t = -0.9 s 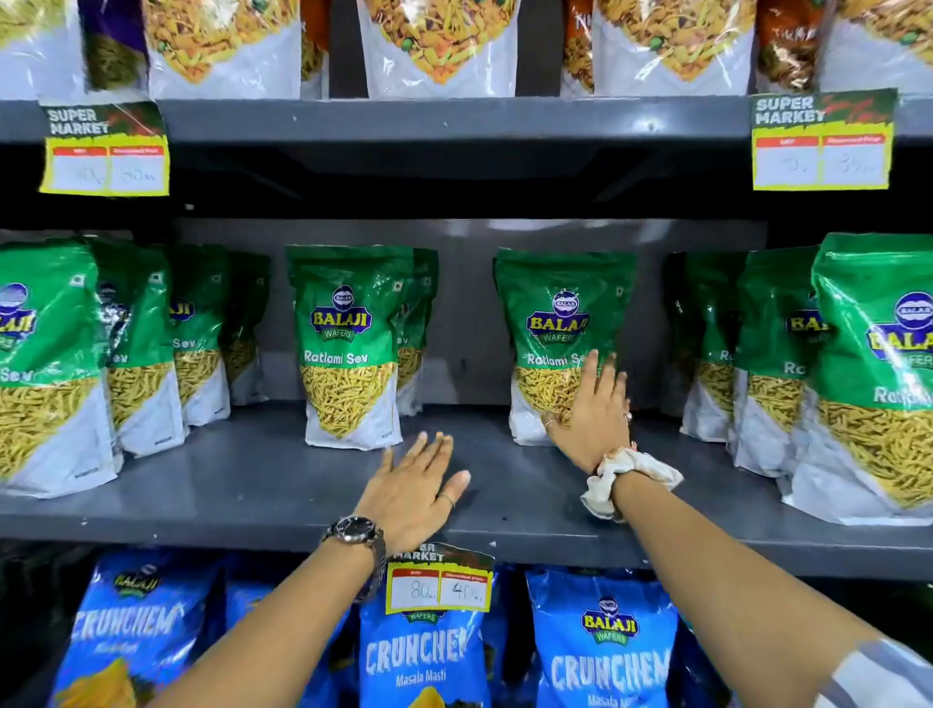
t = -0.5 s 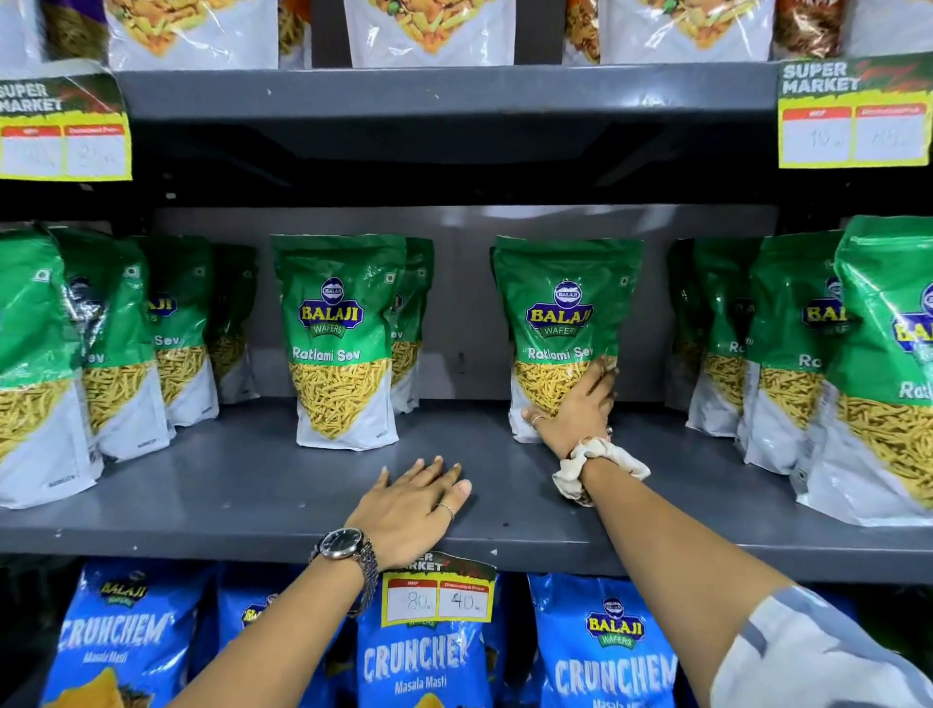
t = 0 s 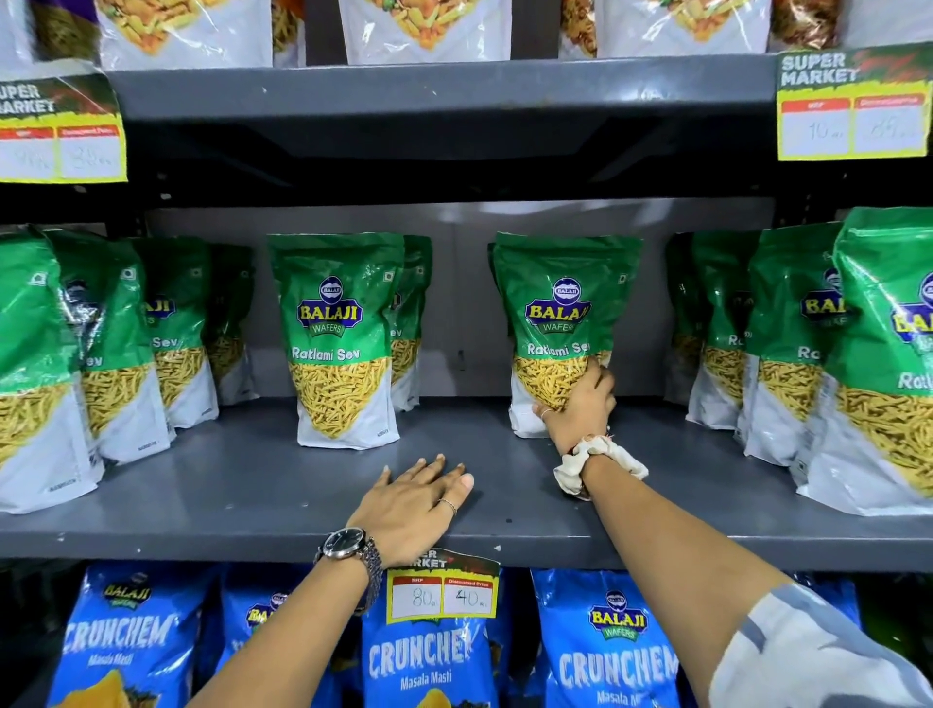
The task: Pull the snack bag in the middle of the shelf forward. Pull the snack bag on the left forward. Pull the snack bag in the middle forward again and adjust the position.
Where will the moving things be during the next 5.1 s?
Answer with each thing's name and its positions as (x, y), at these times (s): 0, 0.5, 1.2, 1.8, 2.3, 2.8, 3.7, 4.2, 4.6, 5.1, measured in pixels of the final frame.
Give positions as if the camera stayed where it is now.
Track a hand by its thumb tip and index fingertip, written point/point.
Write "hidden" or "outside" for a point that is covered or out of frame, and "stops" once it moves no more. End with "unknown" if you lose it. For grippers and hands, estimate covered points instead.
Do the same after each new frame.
green Balaji Ratlami Sev bag: (564, 336) (575, 346) (612, 357) stops
green Balaji Ratlami Sev bag: (340, 340) (340, 340) (340, 340) (340, 340) (340, 340) (340, 340) (326, 345) (288, 364) (271, 374) (225, 375)
left hand: (468, 481)/(466, 460) (466, 485)/(466, 462) (458, 487)/(461, 460) (445, 484)/(451, 467) (265, 474)/(274, 468) (168, 487)/(198, 469) (175, 493)/(204, 465) stops
right hand: (534, 410)/(592, 362) (549, 435)/(609, 375) (577, 468)/(655, 401) (578, 463)/(665, 405) (444, 458)/(465, 395) (289, 418)/(355, 362) (281, 427)/(363, 371) (235, 469)/(329, 398) (216, 487)/(314, 413) (179, 500)/(247, 433)

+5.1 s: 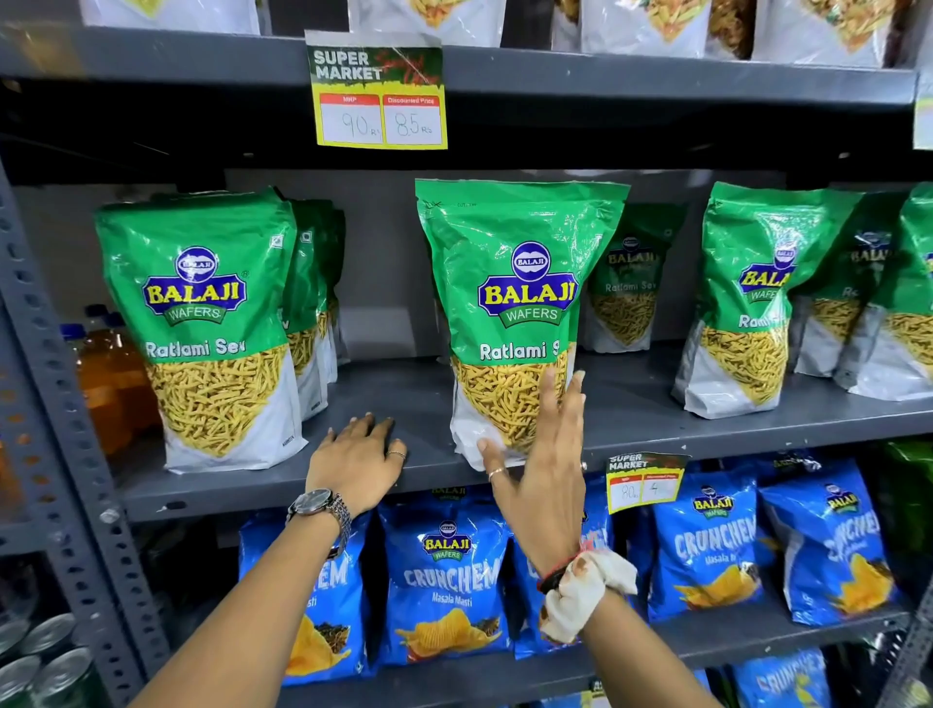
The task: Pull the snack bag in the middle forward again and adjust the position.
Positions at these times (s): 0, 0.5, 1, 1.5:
right hand: (481, 429)/(554, 365) (476, 419)/(518, 360) (472, 414)/(509, 358) (503, 388)/(543, 339)

